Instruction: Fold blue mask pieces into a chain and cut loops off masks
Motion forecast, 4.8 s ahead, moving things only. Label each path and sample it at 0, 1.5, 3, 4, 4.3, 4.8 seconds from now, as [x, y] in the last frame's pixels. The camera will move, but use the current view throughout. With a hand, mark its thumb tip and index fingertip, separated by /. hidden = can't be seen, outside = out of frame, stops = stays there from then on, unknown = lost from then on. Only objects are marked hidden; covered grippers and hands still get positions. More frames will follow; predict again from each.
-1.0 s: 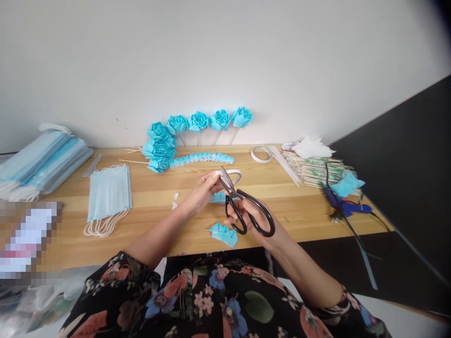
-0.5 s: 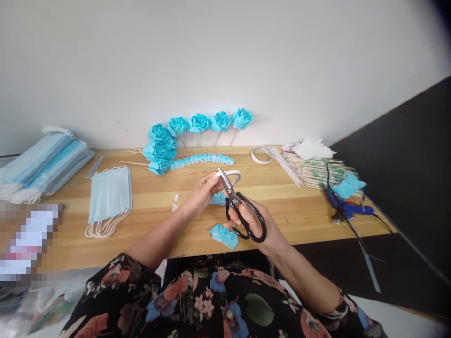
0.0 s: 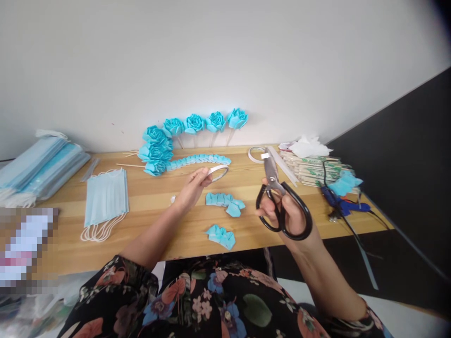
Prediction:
black-handled scissors: [278, 194] [241, 207] [283, 208] [274, 190] stops
thin white tape roll: [216, 174] [234, 186] [256, 182] stops
small white tape piece: [265, 156] [234, 189] [277, 188] hidden hidden hidden
small white tape piece: hidden hidden [272, 180] [243, 186] [243, 182] [254, 153]
left hand: [208, 168]/[209, 181] [225, 185]/[225, 195] [275, 190]/[271, 190] [243, 188]/[238, 192] [242, 184]/[239, 188] [220, 164]/[224, 164]
right hand: [282, 193]/[262, 182] [248, 202]/[226, 201] [288, 214]/[270, 198] [293, 168]/[288, 170] [245, 183]/[242, 184] [256, 152]/[255, 155]

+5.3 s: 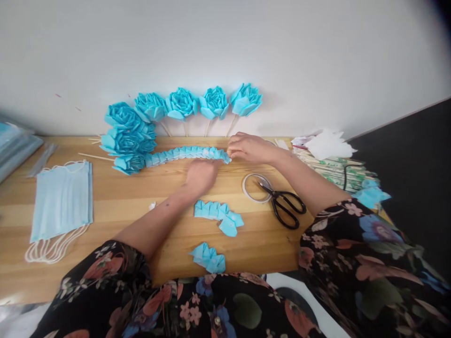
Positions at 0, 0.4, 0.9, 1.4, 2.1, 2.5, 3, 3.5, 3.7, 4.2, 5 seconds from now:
right hand: [231, 155]/[231, 160] [226, 154]/[229, 160] [226, 156]/[228, 161] [226, 157]/[226, 159] [237, 158]/[226, 159] [230, 164]/[221, 163] [268, 159]/[257, 152] [265, 188]/[261, 186] [265, 185]/[261, 186] [266, 172]/[261, 173] [232, 155]/[231, 159]

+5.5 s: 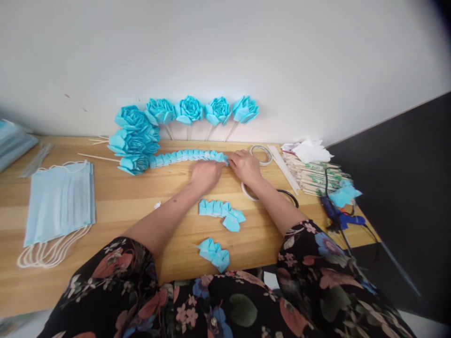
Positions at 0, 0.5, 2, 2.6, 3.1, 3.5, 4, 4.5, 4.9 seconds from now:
left hand: [218, 167]/[223, 166] [218, 168]/[221, 168] [225, 161]/[227, 167] [221, 162]/[217, 166] stops
right hand: [230, 160]/[230, 162] [239, 150]/[234, 148] [230, 156]/[230, 147] [225, 159]/[224, 150] [230, 157]/[227, 158] [226, 160]/[223, 162] stops

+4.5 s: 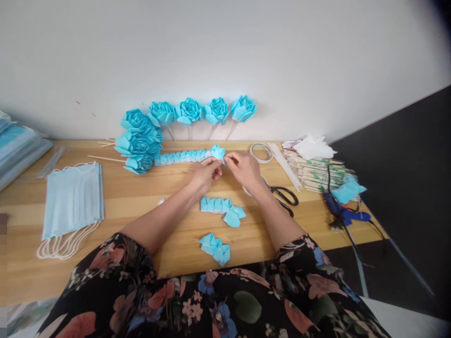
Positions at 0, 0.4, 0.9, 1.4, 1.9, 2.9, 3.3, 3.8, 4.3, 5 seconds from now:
left hand: [222, 161]/[218, 165] [222, 161]/[218, 165] [222, 161]/[217, 165] [222, 161]/[218, 165] [222, 161]/[218, 165] [219, 160]/[217, 163] [221, 160]/[217, 164] [216, 152]/[219, 162] [221, 161]/[217, 163] [221, 161]/[219, 163]
right hand: [226, 158]/[225, 163] [227, 158]/[225, 163] [227, 158]/[225, 162] [227, 158]/[225, 163] [227, 159]/[226, 163] [240, 178]/[235, 178] [233, 155]/[229, 147] [228, 159]/[228, 149] [227, 157]/[226, 149] [225, 161]/[224, 164]

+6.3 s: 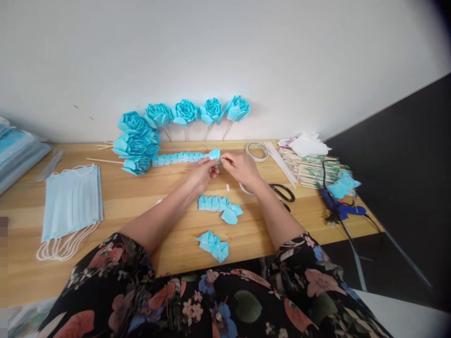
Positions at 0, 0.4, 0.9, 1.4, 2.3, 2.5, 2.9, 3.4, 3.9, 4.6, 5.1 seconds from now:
left hand: [219, 160]/[213, 163] [221, 158]/[214, 162] [222, 157]/[215, 162] [221, 160]/[216, 164] [216, 163]/[215, 163] [213, 160]/[212, 162] [216, 160]/[215, 162] [223, 160]/[223, 166] [226, 159]/[226, 168] [211, 179]/[208, 186] [216, 170]/[223, 165]
right hand: [223, 159]/[220, 163] [235, 150]/[232, 154] [222, 154]/[223, 143] [225, 156]/[226, 141] [229, 149]/[229, 138] [239, 147]/[236, 136] [233, 179]/[224, 173] [243, 187]/[232, 183] [228, 158]/[233, 156] [250, 159]/[244, 152] [247, 163]/[240, 162]

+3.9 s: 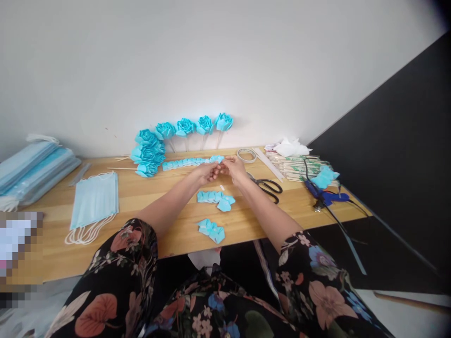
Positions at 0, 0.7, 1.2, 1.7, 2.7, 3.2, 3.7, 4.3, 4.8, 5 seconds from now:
left hand: [220, 161]/[220, 168] [208, 178]/[206, 183] [213, 171]/[218, 167] [219, 157]/[220, 160] unknown
right hand: [222, 160]/[226, 158] [240, 161]/[236, 156] [238, 164]/[232, 164] [235, 160]/[228, 155] [298, 170]/[299, 173] [297, 179]/[293, 180] [261, 157]/[255, 156] [236, 161]/[234, 165] stops

